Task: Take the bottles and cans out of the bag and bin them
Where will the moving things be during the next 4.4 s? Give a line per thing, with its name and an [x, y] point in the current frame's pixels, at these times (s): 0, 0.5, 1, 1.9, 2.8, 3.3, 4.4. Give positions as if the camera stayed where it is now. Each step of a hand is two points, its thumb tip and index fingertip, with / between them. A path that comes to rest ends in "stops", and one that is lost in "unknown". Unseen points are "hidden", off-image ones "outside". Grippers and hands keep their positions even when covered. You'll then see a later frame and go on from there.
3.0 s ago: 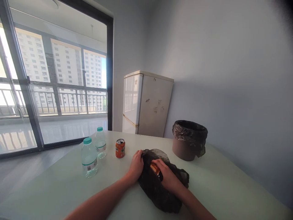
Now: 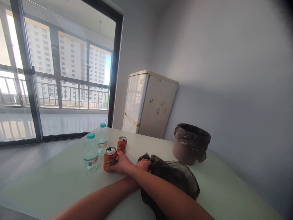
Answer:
black plastic bag: [173, 178] [174, 181] [173, 184] [170, 193] [163, 189] [165, 191] [163, 192]
orange soda can: [110, 159] [108, 164] stops
right hand: [106, 172]/[110, 158] [105, 179]/[108, 163] [127, 168]/[127, 161] [162, 162]/[161, 161] [167, 167]/[160, 161] [168, 151]/[165, 156] [171, 159]/[170, 158]

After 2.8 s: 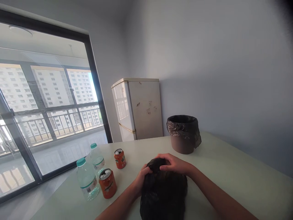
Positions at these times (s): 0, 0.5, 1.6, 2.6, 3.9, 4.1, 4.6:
black plastic bag: [164, 191] [166, 191] [163, 194] [152, 202] [160, 173] [164, 173] [163, 173]
left hand: [154, 170]/[157, 167] [162, 188]/[164, 182] [168, 181]/[162, 190] [167, 184]/[165, 175] [166, 179]/[160, 189] [168, 184]/[163, 192] [162, 180]/[161, 185]
right hand: [160, 167]/[154, 164] [161, 150]/[160, 156] [163, 157]/[163, 156] [159, 178]/[156, 179] [172, 141]/[172, 149] [176, 138]/[176, 145] [164, 157]/[165, 161]

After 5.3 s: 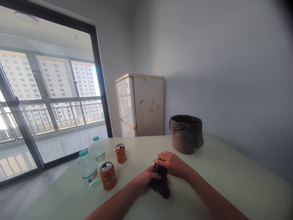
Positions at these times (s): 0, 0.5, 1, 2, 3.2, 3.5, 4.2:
black plastic bag: [160, 179] [160, 165] [162, 167] [159, 163] [155, 164] [155, 164] [195, 132]
left hand: [161, 177]/[161, 172] [156, 177]/[158, 171] [159, 175]/[162, 175] [159, 170]/[161, 174] [155, 164]/[154, 165] [157, 163]/[156, 165] [163, 174]/[163, 176]
right hand: [161, 162]/[156, 163] [163, 147]/[161, 146] [165, 147]/[164, 151] [157, 156]/[156, 160] [161, 163]/[154, 158] [154, 159]/[150, 158] [191, 133]/[194, 128]

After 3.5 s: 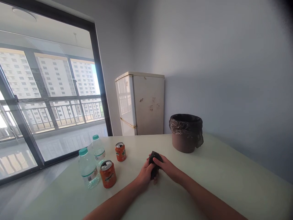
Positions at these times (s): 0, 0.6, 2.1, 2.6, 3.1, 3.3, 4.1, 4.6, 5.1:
black plastic bag: [155, 163] [191, 132] [217, 167] [224, 174] [233, 182] [227, 183] stops
left hand: [156, 162]/[155, 164] [163, 173]/[163, 174] [163, 180]/[165, 179] stops
right hand: [154, 158]/[150, 156] [191, 131]/[194, 127] [228, 171]/[218, 166] unknown

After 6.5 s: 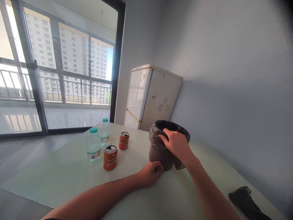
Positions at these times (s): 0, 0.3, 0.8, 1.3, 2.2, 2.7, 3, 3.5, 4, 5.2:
clear plastic bottle with teal cap: [94, 147] [94, 147] [94, 147] [94, 147] [95, 148] [149, 110] [188, 109] [173, 125] [168, 129] hidden
left hand: [160, 172]/[163, 174] [161, 174]/[164, 177] [160, 175]/[164, 176] [163, 177]/[160, 174] [159, 176]/[162, 174] stops
right hand: [161, 135]/[166, 139] [162, 140]/[161, 132] [158, 140]/[159, 126] [112, 142]/[116, 129] [90, 136]/[89, 130] [163, 107]/[160, 101] [199, 106]/[207, 99] [175, 119]/[179, 118] [167, 129]/[170, 127] [103, 121]/[109, 111]

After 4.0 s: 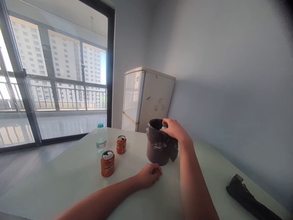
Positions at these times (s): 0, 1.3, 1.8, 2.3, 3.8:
clear plastic bottle with teal cap: [101, 139] [101, 139] [101, 140] [146, 109] hidden
right hand: [162, 130]/[165, 128] [97, 127]/[103, 117] [97, 129]/[102, 125] [154, 108]/[156, 101] [156, 123]/[157, 128]

